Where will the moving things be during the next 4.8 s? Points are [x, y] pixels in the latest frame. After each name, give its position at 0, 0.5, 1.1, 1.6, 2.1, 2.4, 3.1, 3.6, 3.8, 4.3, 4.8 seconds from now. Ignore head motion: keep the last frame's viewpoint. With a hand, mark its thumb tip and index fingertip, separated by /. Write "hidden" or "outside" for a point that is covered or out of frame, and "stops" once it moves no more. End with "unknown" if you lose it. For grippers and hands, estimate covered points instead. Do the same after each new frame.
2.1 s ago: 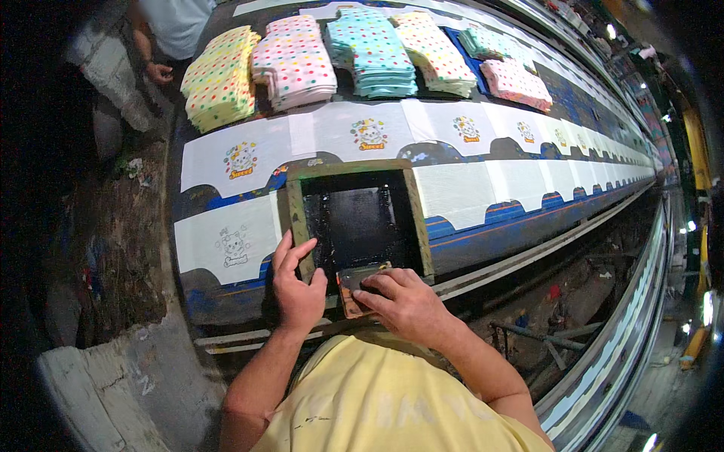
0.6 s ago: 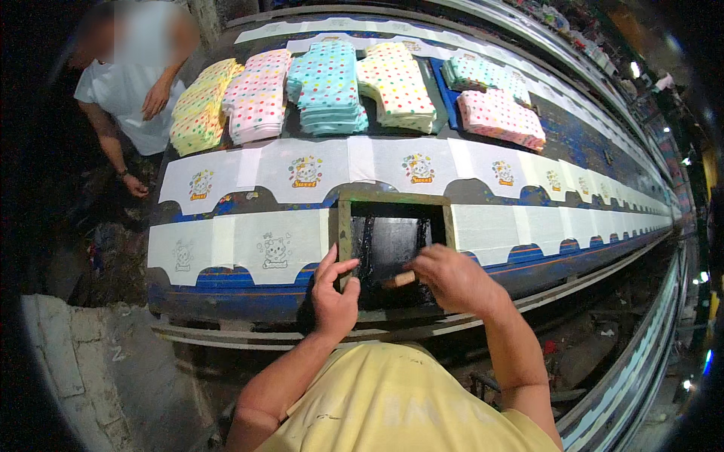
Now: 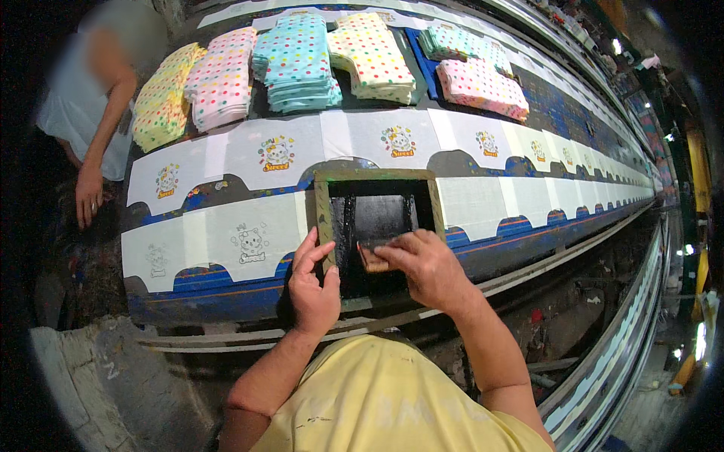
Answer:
wooden screen-printing frame with black ink: [379, 235] [377, 235] [477, 222] [468, 221] [479, 221] [477, 220] [494, 217] [536, 212] [529, 214] [535, 210] [538, 211]
small ink-stained wooden squeegee: [384, 255] [390, 292] [483, 268] [492, 267] [484, 185] [485, 237] [498, 265] [539, 249] [546, 248] [550, 232] [544, 202]
left hand: [334, 270]/[331, 245] [328, 274]/[332, 247] [435, 254]/[443, 238] [433, 253]/[438, 234] [440, 245]/[441, 224] [439, 248]/[441, 226] [452, 249]/[456, 231] [506, 235]/[510, 220] [507, 235]/[512, 219] [513, 233]/[514, 214] [516, 234]/[521, 218]
right hand: [405, 269]/[382, 249] [414, 309]/[415, 287] [511, 274]/[516, 255] [492, 280]/[490, 264] [498, 194]/[486, 180] [495, 249]/[485, 232] [526, 264]/[530, 246] [556, 255]/[562, 241] [549, 269]/[552, 252] [561, 238]/[555, 228] [550, 212]/[544, 199]

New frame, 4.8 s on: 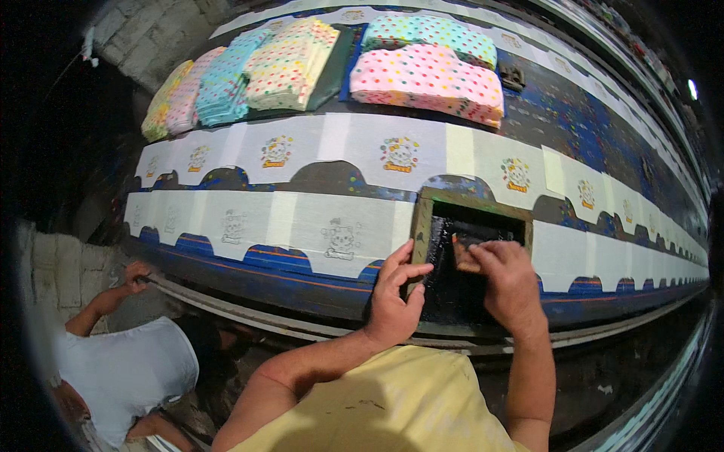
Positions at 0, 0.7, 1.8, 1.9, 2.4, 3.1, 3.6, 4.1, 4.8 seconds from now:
wooden screen-printing frame with black ink: [471, 264] [464, 264] [554, 271] [555, 269] [562, 272] [559, 270] [587, 270] [606, 275] [607, 276]
small ink-stained wooden squeegee: [478, 253] [461, 324] [559, 320] [561, 317] [571, 247] [551, 322] [580, 318] [605, 313] [618, 256]
left hand: [417, 287]/[427, 267] [410, 289]/[420, 264] [512, 293]/[524, 276] [514, 294]/[526, 277] [521, 290]/[530, 271] [523, 295]/[530, 272] [548, 297]/[561, 283] [580, 292]/[590, 278] [583, 285]/[589, 269]
right hand: [489, 272]/[476, 248] [479, 343]/[491, 319] [557, 335]/[556, 318] [567, 326]/[565, 311] [581, 257]/[574, 239] [548, 345]/[552, 323] [591, 325]/[602, 309] [608, 327]/[618, 314] [625, 262]/[625, 251]

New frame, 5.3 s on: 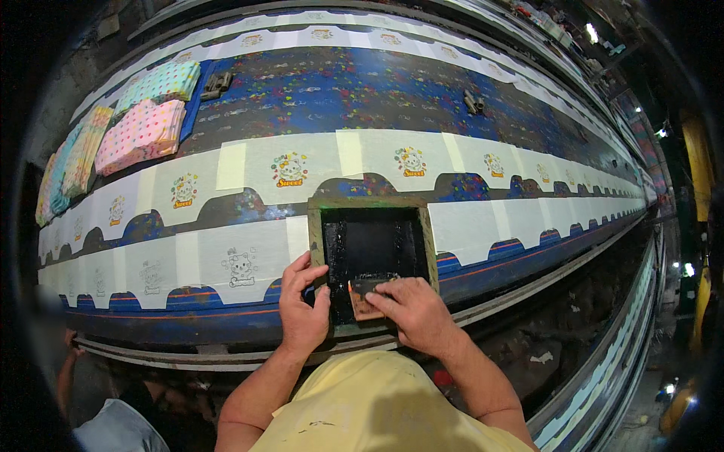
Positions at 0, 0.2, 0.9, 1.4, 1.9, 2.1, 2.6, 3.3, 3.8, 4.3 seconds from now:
wooden screen-printing frame with black ink: [372, 259] [371, 260] [459, 245] [467, 244] [467, 245] [469, 246] [468, 245] [521, 232] stops
small ink-stained wooden squeegee: [374, 298] [374, 317] [459, 296] [477, 290] [481, 263] [474, 214] [480, 282] [524, 276] [535, 269] [548, 230]
left hand: [325, 291]/[324, 268] [326, 293]/[322, 267] [414, 279]/[423, 262] [431, 275]/[436, 257] [429, 265]/[426, 246] [430, 265]/[428, 244] [432, 269]/[432, 248] [495, 264]/[504, 251] [504, 257]/[508, 242] [502, 249]/[503, 238]
right hand: [394, 317]/[372, 295] [392, 336]/[372, 318] [489, 298]/[497, 279] [482, 312]/[480, 296] [495, 262]/[484, 257] [487, 219]/[477, 210] [488, 294]/[478, 279] [540, 277]/[544, 262] [542, 286]/[544, 271] [552, 243]/[553, 228]

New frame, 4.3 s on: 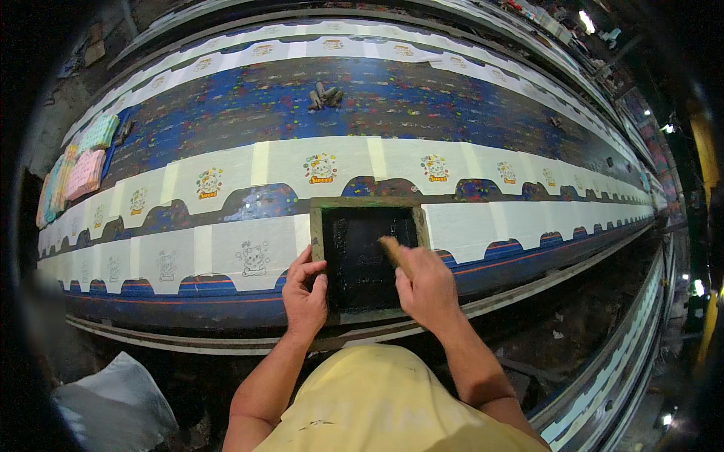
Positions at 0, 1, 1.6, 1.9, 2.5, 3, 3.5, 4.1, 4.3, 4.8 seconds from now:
wooden screen-printing frame with black ink: [370, 257] [370, 259] [368, 257] [369, 257] [442, 242] [466, 243] [465, 242] [466, 246] [466, 246] [488, 236]
small ink-stained wooden squeegee: [395, 254] [359, 237] [369, 276] [369, 306] [448, 294] [473, 289] [482, 267] [476, 268] [475, 285] [492, 286]
left hand: [324, 277]/[324, 263] [327, 280]/[327, 263] [323, 280]/[322, 261] [325, 286]/[323, 263] [401, 277]/[407, 261] [431, 273]/[435, 257] [430, 271]/[434, 257] [433, 277]/[439, 263] [431, 273]/[438, 259] [448, 270]/[456, 256]
right hand: [401, 274]/[401, 251] [384, 238]/[363, 228] [386, 285]/[369, 273] [381, 324]/[369, 307] [476, 296]/[483, 277] [481, 308]/[478, 293] [494, 266]/[485, 260] [487, 276]/[476, 265] [483, 296]/[474, 283] [519, 285]/[522, 267]

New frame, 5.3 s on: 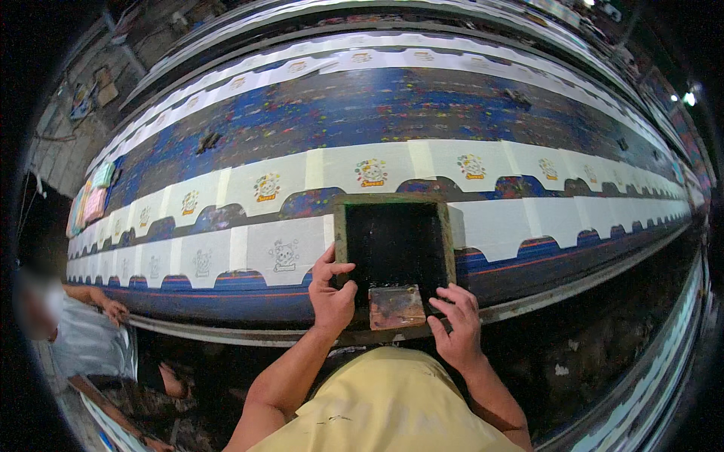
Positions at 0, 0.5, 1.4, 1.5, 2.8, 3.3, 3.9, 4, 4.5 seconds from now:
wooden screen-printing frame with black ink: [394, 254] [398, 253] [397, 253] [397, 253] [497, 242] [499, 240] [498, 240] [497, 242] [528, 233]
small ink-stained wooden squeegee: [396, 307] [400, 303] [393, 289] [394, 297] [504, 284] [508, 243] [504, 274] [503, 285] [535, 285]
left hand: [349, 283]/[350, 268] [356, 284]/[356, 270] [355, 283]/[353, 264] [355, 282]/[352, 262] [462, 273]/[467, 254] [461, 263]/[461, 241] [461, 265]/[462, 247] [460, 266]/[460, 247] [489, 271]/[503, 254]
right hand: [427, 320]/[431, 301] [414, 313]/[401, 299] [408, 300]/[391, 285] [408, 311]/[392, 294] [512, 302]/[506, 286] [525, 242]/[505, 243] [513, 283]/[502, 271] [512, 297]/[502, 284] [558, 280]/[563, 263]

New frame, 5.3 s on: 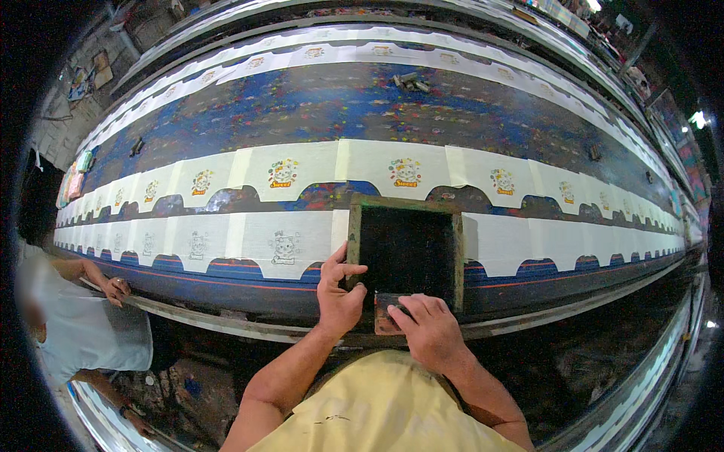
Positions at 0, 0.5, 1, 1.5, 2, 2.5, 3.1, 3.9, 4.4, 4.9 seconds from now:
wooden screen-printing frame with black ink: [405, 260] [406, 260] [405, 259] [414, 257] [500, 257] [497, 257] [500, 258] [509, 255] [562, 254] [562, 255]
small ink-stained wooden squeegee: [399, 314] [406, 219] [400, 298] [410, 314] [498, 305] [504, 300] [505, 241] [506, 306] [560, 297] [568, 294]
left hand: [359, 285]/[363, 268] [357, 279]/[359, 262] [357, 281]/[357, 258] [358, 286]/[368, 266] [457, 283]/[468, 266] [459, 280]/[465, 264] [459, 271]/[464, 256] [463, 282]/[474, 265] [531, 277]/[543, 262] [537, 277]/[544, 260]
right hand: [403, 330]/[393, 308] [424, 223]/[407, 210] [411, 310]/[397, 293] [450, 317]/[461, 299] [521, 312]/[532, 295] [510, 312]/[502, 298] [517, 248]/[504, 235] [533, 304]/[541, 286] [576, 300]/[583, 286] [567, 306]/[567, 292]

